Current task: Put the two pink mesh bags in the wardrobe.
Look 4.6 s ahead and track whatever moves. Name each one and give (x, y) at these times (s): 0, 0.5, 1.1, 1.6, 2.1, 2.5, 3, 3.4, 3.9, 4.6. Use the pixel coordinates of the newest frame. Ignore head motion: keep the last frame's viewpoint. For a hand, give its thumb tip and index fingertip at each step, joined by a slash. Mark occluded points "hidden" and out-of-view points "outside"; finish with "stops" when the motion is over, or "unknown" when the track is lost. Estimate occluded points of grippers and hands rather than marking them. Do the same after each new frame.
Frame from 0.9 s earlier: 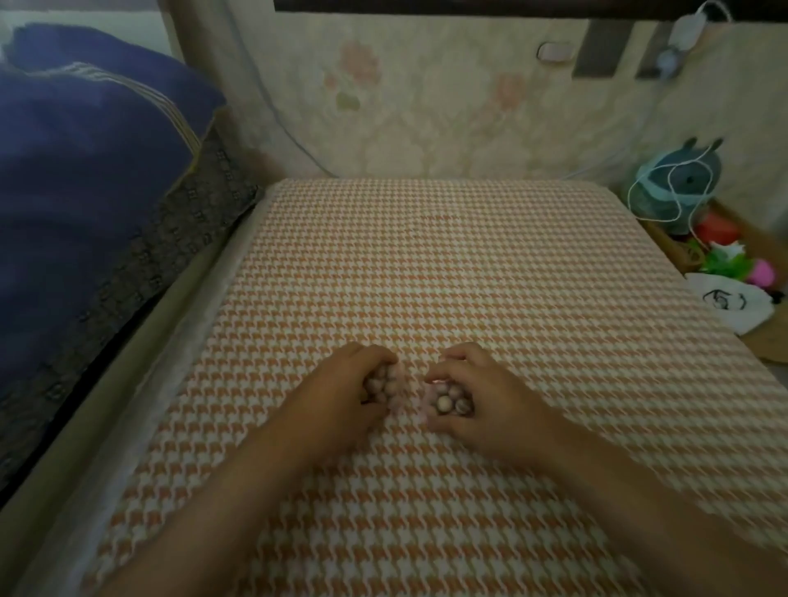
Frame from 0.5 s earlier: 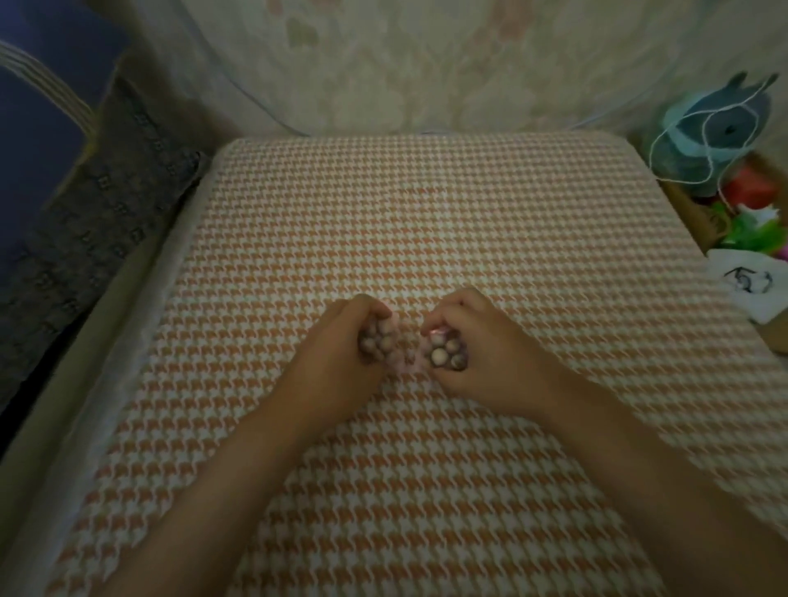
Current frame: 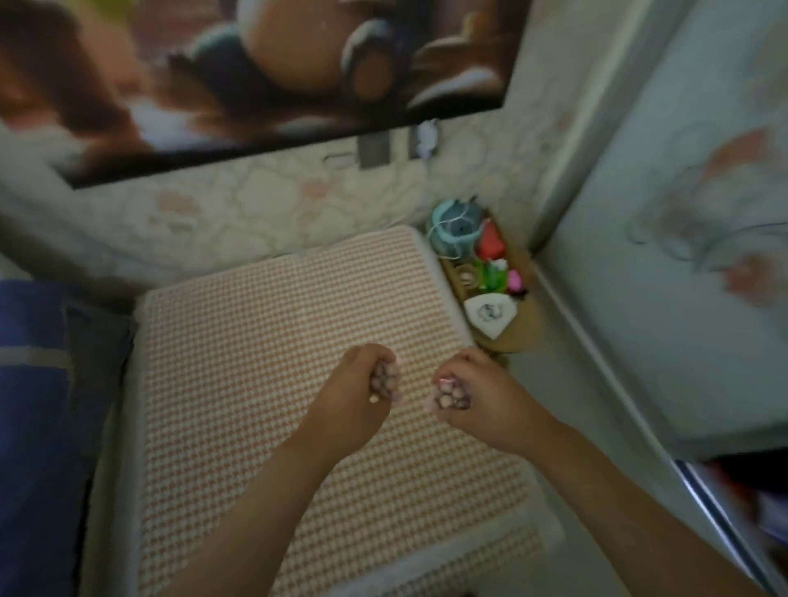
pink mesh bag of wooden balls: (384, 380) outside hidden outside outside outside outside outside outside hidden
pink mesh bag of wooden balls: (451, 394) outside hidden hidden outside hidden hidden hidden hidden hidden
left hand: (383, 400)/(396, 370) outside unknown
right hand: (434, 408)/(435, 388) outside unknown

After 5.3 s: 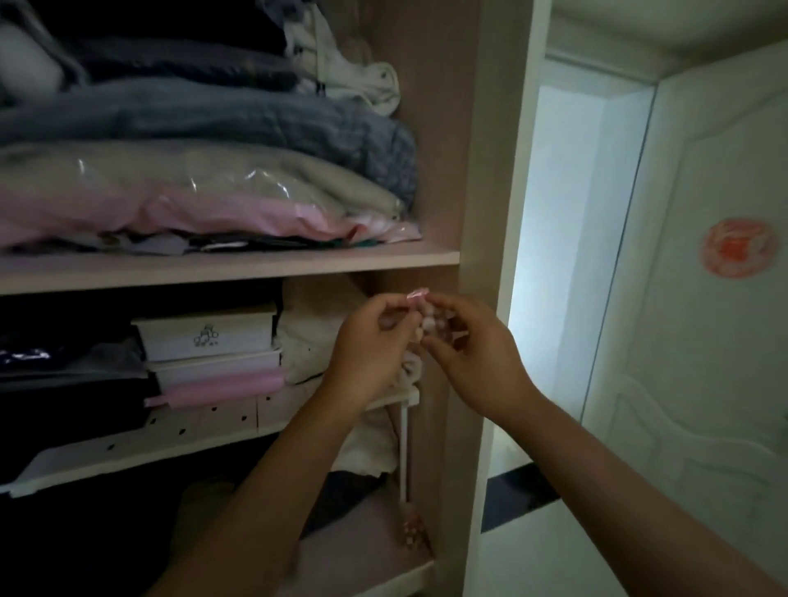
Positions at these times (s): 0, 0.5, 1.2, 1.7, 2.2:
pink mesh bag of wooden balls: (426, 318) (409, 234) (415, 231) (419, 242) (418, 239)
left hand: (416, 311)/(422, 303) (407, 251)/(416, 218) (415, 264)/(419, 216) (414, 254)/(419, 221) (421, 252)/(426, 224)
right hand: (421, 340)/(423, 298) (414, 245)/(413, 230) (417, 256)/(414, 225) (409, 254)/(414, 234) (416, 257)/(414, 227)

